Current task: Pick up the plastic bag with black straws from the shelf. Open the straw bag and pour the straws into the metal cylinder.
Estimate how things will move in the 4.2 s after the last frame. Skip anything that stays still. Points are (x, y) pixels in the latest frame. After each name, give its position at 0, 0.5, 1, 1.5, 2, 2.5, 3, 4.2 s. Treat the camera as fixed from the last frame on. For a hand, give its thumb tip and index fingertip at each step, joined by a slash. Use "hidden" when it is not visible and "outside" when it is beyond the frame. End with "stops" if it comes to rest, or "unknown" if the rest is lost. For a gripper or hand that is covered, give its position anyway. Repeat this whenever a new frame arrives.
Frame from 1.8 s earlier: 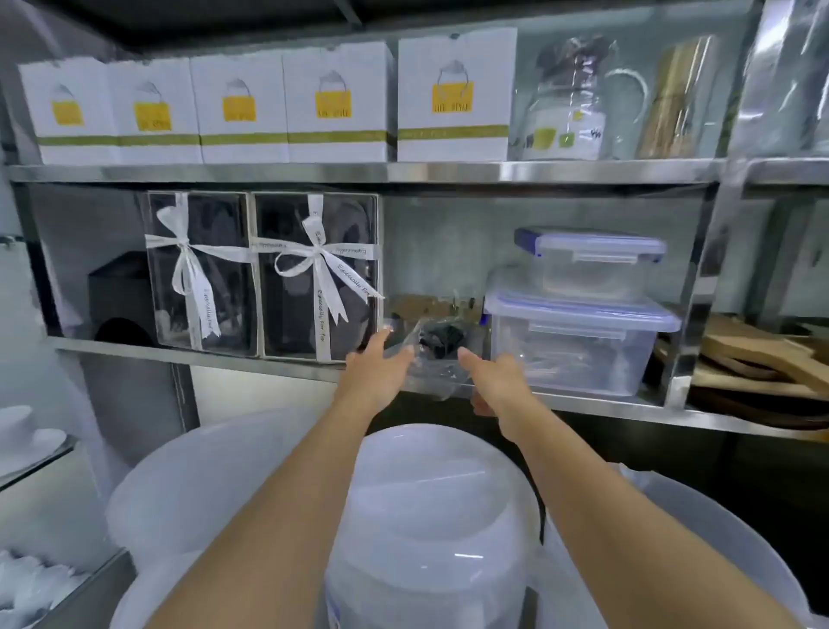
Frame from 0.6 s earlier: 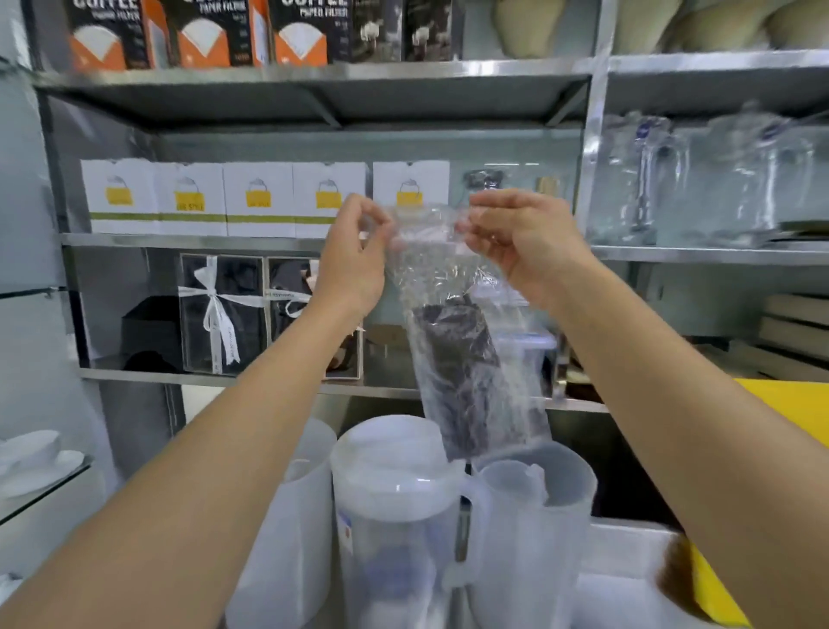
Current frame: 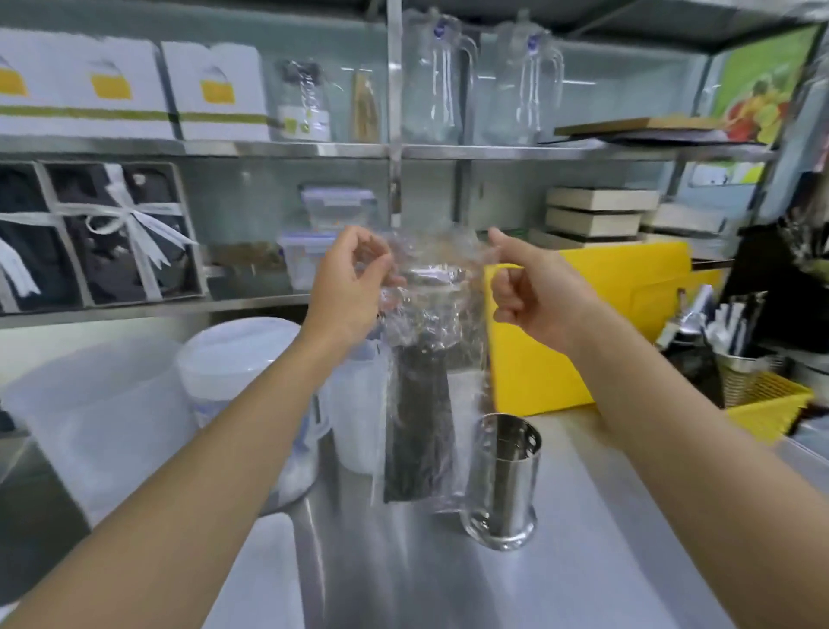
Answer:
clear plastic bag: (430, 363) (564, 410) (646, 452) (611, 516) (614, 530) (644, 523) (649, 510) (660, 384)
bundle of black straws: (420, 421) (573, 474) (683, 523) (656, 585) (686, 585) (674, 590) (666, 546) (704, 469)
left hand: (386, 253)/(387, 255) (516, 318)/(518, 312) (686, 411)/(609, 395) (548, 449)/(555, 441) (520, 467)/(521, 459) (591, 435)/(591, 442) (596, 394)/(569, 394) (686, 290)/(662, 295)
right hand: (482, 238)/(486, 263) (592, 369)/(586, 369) (614, 390)/(627, 399) (620, 414)/(628, 435) (658, 420)/(657, 435) (656, 447)/(660, 431) (692, 488)/(696, 490) (758, 345)/(808, 300)

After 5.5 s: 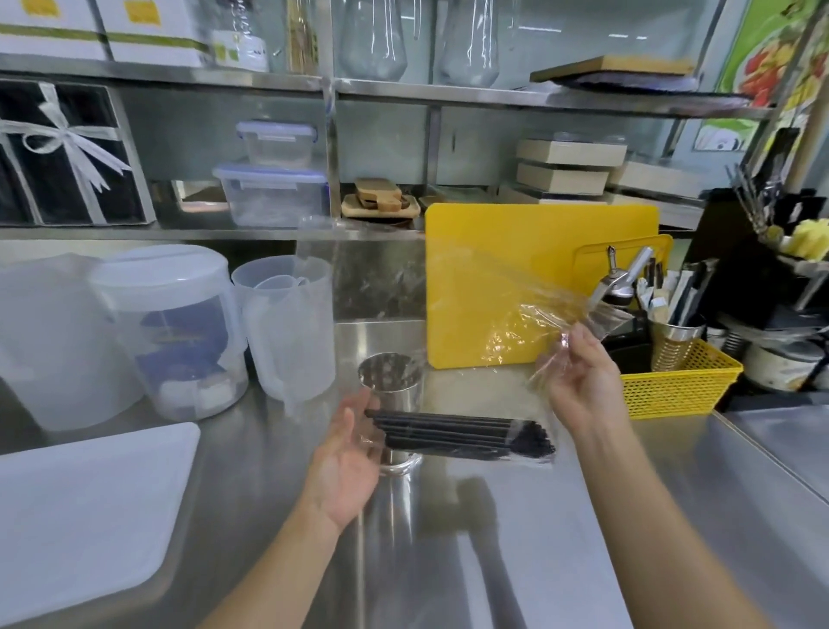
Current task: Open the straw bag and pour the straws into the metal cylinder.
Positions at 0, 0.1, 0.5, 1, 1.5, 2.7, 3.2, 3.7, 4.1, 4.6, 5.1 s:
clear plastic bag: (427, 348) (418, 343) (392, 314) (406, 284) (479, 280) (484, 286) (471, 277) (462, 256) (450, 249) (395, 259) (369, 280)
bundle of black straws: (460, 436) (445, 439) (395, 404) (436, 373) (510, 349) (516, 344) (507, 340) (495, 323) (482, 318) (460, 304) (434, 300)
left hand: (356, 417)/(361, 395) (352, 402)/(359, 393) (297, 359)/(305, 354) (338, 338)/(346, 337) (424, 342)/(438, 350) (460, 214)/(456, 217) (440, 215)/(439, 222) (406, 217)/(406, 225) (380, 225)/(382, 231) (323, 261)/(332, 267) (317, 284)/(316, 280)
right hand: (559, 326)/(570, 325) (559, 326)/(561, 323) (514, 352)/(506, 352) (527, 349)/(519, 350) (592, 310)/(586, 313) (580, 302)/(577, 301) (576, 278)/(578, 279) (558, 242)/(558, 245) (532, 235)/(536, 233) (470, 206)/(473, 206) (408, 202)/(413, 200)

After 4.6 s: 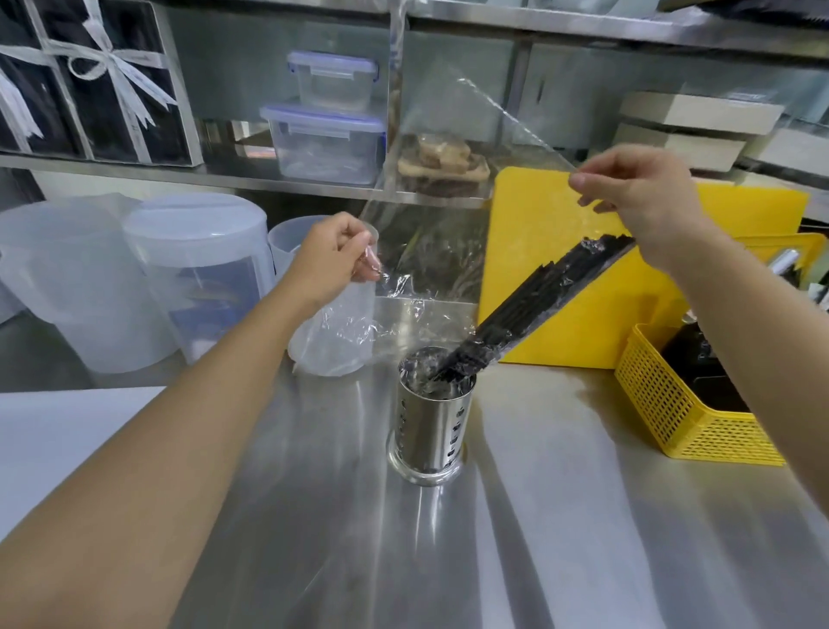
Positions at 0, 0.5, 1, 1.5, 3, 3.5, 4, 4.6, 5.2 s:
clear plastic bag: (453, 240) (418, 263) (430, 275) (438, 270) (401, 247) (413, 198) (413, 196) (428, 202) (440, 168)
bundle of black straws: (531, 307) (498, 298) (508, 304) (511, 292) (471, 302) (468, 303) (430, 362) stops
single black straw: hidden hidden hidden hidden (419, 257) (398, 272) (387, 284) (302, 393) (302, 393)
left hand: (365, 233)/(375, 242) (355, 259)/(354, 256) (366, 260)/(366, 259) (365, 255)/(363, 254) (331, 235)/(325, 233) (317, 214)/(310, 210) (331, 222)/(328, 211) (335, 210)/(335, 199) (341, 159)/(335, 147)
right hand: (567, 177)/(570, 177) (481, 165)/(488, 163) (606, 237)/(595, 227) (607, 185)/(596, 184) (574, 152)/(564, 164) (573, 131)/(565, 141) (567, 126)/(559, 136) (529, 189)/(532, 197) (559, 118)/(567, 126)

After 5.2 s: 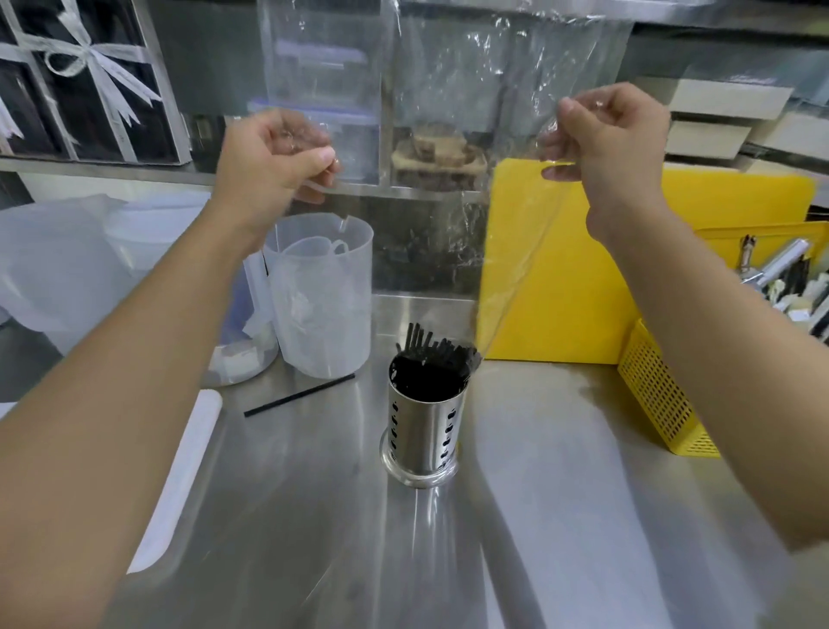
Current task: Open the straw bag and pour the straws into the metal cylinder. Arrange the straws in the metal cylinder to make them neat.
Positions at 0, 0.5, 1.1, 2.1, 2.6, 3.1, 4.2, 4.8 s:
clear plastic bag: (434, 162) (468, 142) (668, 244) (592, 543) (581, 505) stops
single black straw: (299, 394) (299, 394) (299, 394) (299, 394) (299, 394) (299, 394) (339, 368) (365, 259)
left hand: (329, 155)/(321, 142) (353, 108)/(342, 91) (553, 227)/(558, 215) (454, 488)/(502, 494) (473, 531)/(482, 511) (332, 426)/(342, 420) (307, 398)/(316, 395) (390, 285)/(384, 287)
right hand: (561, 106)/(569, 114) (641, 56)/(655, 69) outside outside/(690, 616) (664, 581)/(648, 556) (510, 439)/(512, 422) (477, 461)/(502, 446) (480, 458)/(499, 450)

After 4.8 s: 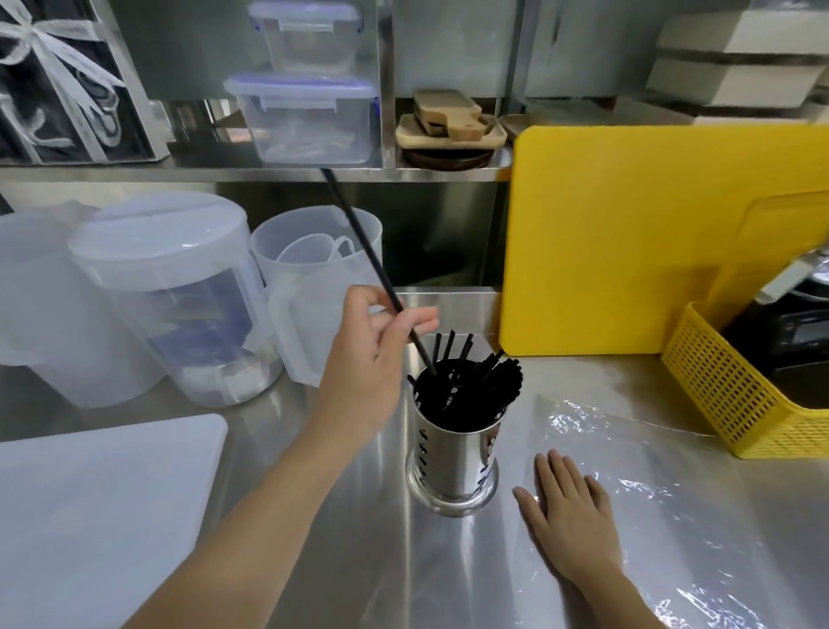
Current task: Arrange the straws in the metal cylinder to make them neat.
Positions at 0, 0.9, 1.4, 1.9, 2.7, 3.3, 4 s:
bundle of black straws: (466, 389) (466, 389) (466, 389) (470, 395) (487, 387) (539, 297) (483, 442)
single black straw: (380, 272) (447, 351) hidden hidden hidden hidden hidden
left hand: (413, 303)/(407, 308) (450, 352)/(452, 351) (416, 334)/(415, 339) (424, 347)/(410, 370) (456, 330)/(462, 336) (508, 316)/(500, 270) (548, 406)/(518, 418)
right hand: (523, 482)/(539, 463) (513, 488)/(537, 448) (487, 405)/(514, 382) (486, 377)/(503, 366) (509, 327)/(521, 341) (563, 180)/(567, 199) (467, 317)/(487, 311)

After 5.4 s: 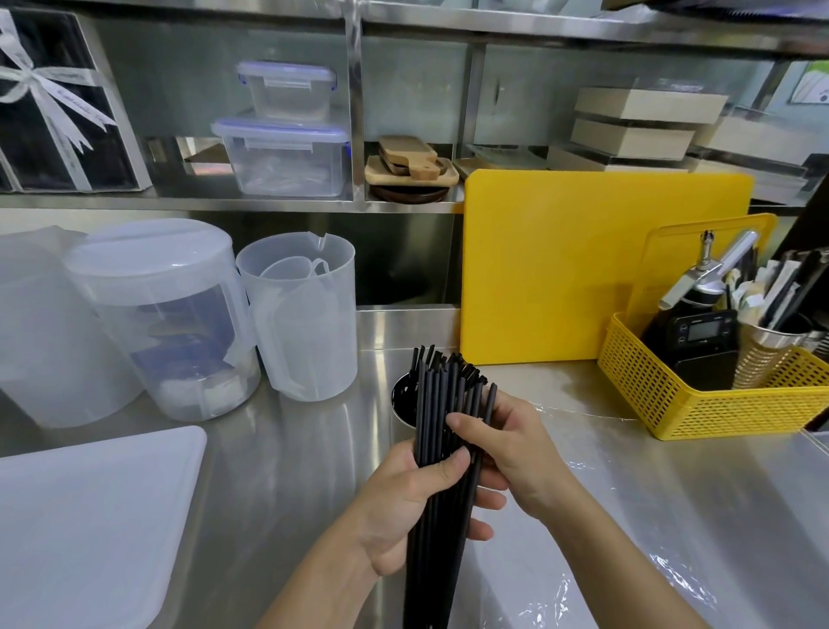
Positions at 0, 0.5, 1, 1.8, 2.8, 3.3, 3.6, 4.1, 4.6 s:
bundle of black straws: (443, 490) (443, 514) (440, 529) (437, 535) (440, 548) (432, 552) (430, 544) (433, 560) (424, 549)
left hand: (481, 451)/(498, 453) (479, 469)/(496, 472) (468, 463)/(498, 482) (469, 468)/(492, 488) (480, 513)/(495, 510) (477, 520)/(492, 517) (474, 520)/(490, 519) (480, 562)/(486, 546) (467, 539)/(484, 528)
right hand: (447, 417)/(443, 419) (442, 427)/(439, 430) (443, 438)/(444, 448) (436, 444)/(438, 446) (486, 397)/(463, 403) (462, 453)/(452, 444) (454, 444)/(461, 444) (497, 445)/(491, 444) (475, 439)/(471, 434)

